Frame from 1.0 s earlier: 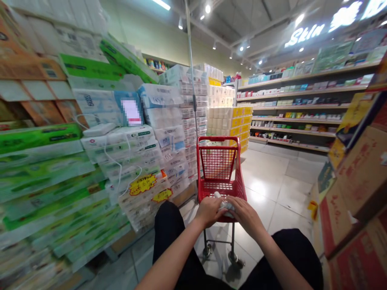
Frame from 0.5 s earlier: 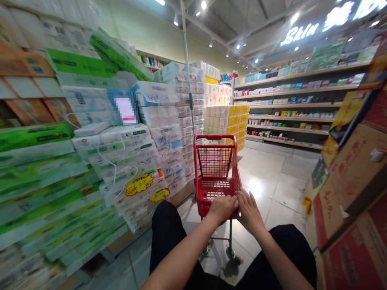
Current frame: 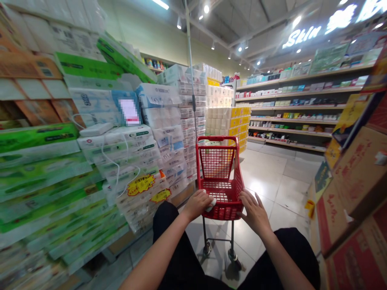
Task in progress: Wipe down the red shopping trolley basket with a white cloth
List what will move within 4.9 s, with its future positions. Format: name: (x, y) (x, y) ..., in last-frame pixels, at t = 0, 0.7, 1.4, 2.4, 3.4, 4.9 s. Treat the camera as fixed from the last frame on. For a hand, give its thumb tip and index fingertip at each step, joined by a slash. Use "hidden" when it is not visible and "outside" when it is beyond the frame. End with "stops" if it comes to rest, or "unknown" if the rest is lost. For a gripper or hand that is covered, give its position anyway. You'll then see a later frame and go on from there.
red shopping trolley: (220, 185) (222, 185) (226, 183) (226, 181) (227, 182) (233, 183)
white cloth: (210, 203) (199, 187) (204, 188) (207, 190) (217, 202) (231, 189)
left hand: (214, 205)/(214, 201) (206, 193)/(206, 196) (211, 197)/(211, 201) (203, 191)/(203, 182) (209, 189)/(212, 197) (215, 190)/(215, 194)
right hand: (241, 209)/(239, 199) (233, 213)/(229, 198) (237, 207)/(227, 192) (209, 196)/(208, 183) (218, 203)/(218, 200) (231, 191)/(228, 187)

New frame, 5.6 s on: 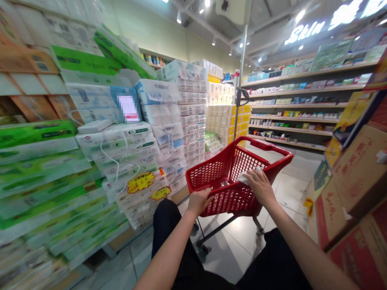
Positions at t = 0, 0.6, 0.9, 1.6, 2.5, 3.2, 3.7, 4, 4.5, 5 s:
white cloth: (247, 178) (244, 178) (248, 173) (240, 181) (227, 189) (225, 199) (225, 201) (218, 196) (234, 201) (224, 206)
left hand: (215, 197)/(210, 195) (213, 196)/(209, 196) (213, 196)/(208, 196) (220, 198)/(215, 196) (216, 204)/(211, 194) (223, 208)/(221, 193) (214, 201)/(213, 194) (217, 202)/(218, 193) (231, 195)/(232, 194) (225, 206)/(227, 200)
right hand: (249, 182)/(244, 175) (250, 182)/(241, 176) (253, 180)/(247, 174) (247, 184)/(239, 179) (230, 192)/(225, 187) (224, 201)/(225, 198) (228, 202)/(224, 196) (222, 200)/(217, 192) (235, 203)/(233, 197) (238, 209)/(236, 199)

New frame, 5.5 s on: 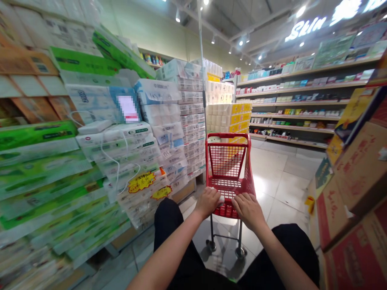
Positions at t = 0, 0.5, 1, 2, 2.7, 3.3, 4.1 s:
red shopping trolley: (230, 182) (230, 182) (228, 181) (227, 180) (227, 180) (227, 179) (222, 180)
white cloth: (221, 199) (233, 211) (217, 184) (226, 192) (232, 209) (231, 199) (222, 189)
left hand: (225, 203)/(220, 199) (232, 212)/(237, 207) (214, 186)/(221, 182) (238, 201)/(238, 196) (234, 209)/(238, 205) (232, 197)/(236, 194) (220, 186)/(224, 184)
right hand: (233, 201)/(234, 204) (246, 206)/(241, 207) (249, 204)/(245, 207) (251, 200)/(250, 206) (252, 201)/(250, 207) (252, 197)/(252, 204) (246, 204)/(250, 208)

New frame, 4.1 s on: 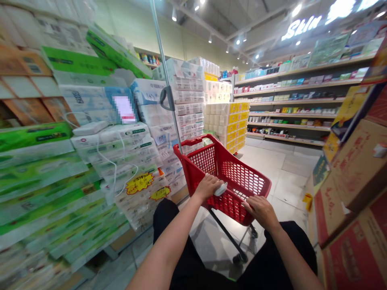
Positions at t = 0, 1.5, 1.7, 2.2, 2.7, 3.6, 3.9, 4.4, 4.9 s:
white cloth: (220, 188) (228, 194) (222, 192) (219, 193) (217, 197) (224, 199) (228, 201) (227, 196) (218, 183)
left hand: (218, 186)/(222, 184) (227, 193)/(230, 191) (221, 189)/(223, 190) (224, 200)/(227, 197) (221, 204)/(222, 200) (227, 200)/(229, 197) (226, 206)/(228, 192) (226, 213)/(223, 196) (214, 181)/(217, 185)
right hand: (244, 203)/(248, 207) (235, 211)/(235, 195) (245, 215)/(244, 202) (234, 207)/(239, 202) (240, 204)/(244, 200) (235, 202)/(234, 202) (233, 208)/(229, 199) (235, 194)/(238, 198) (227, 191)/(229, 190)

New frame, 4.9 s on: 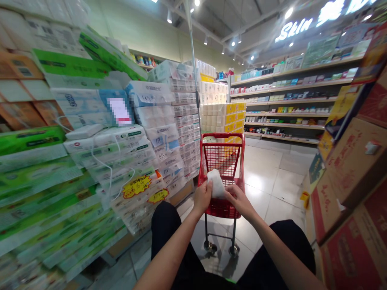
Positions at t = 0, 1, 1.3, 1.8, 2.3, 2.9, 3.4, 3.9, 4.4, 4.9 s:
white cloth: (216, 184) (221, 177) (221, 192) (210, 199) (210, 200) (219, 200) (225, 188) (207, 204) (228, 183) (215, 188)
left hand: (212, 182)/(215, 186) (209, 181)/(205, 172) (211, 192)/(211, 183) (204, 192)/(209, 187) (207, 195)/(207, 187) (213, 193)/(214, 197) (205, 199)/(204, 208) (196, 193)/(194, 203) (195, 192)/(192, 202) (212, 202)/(209, 200)

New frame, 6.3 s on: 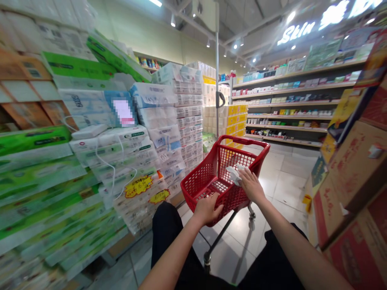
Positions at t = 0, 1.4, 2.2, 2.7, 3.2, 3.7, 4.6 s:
white cloth: (236, 175) (231, 184) (222, 202) (218, 201) (217, 201) (219, 203) (205, 196)
left hand: (223, 206)/(220, 198) (223, 212)/(217, 196) (210, 208)/(210, 196) (208, 203)/(209, 197) (213, 206)/(212, 193) (216, 206)/(218, 194) (229, 202)/(226, 204)
right hand: (240, 180)/(237, 173) (239, 192)/(232, 185) (231, 210)/(223, 200) (222, 206)/(223, 205) (223, 205)/(225, 203) (224, 207)/(219, 199) (233, 206)/(230, 201)

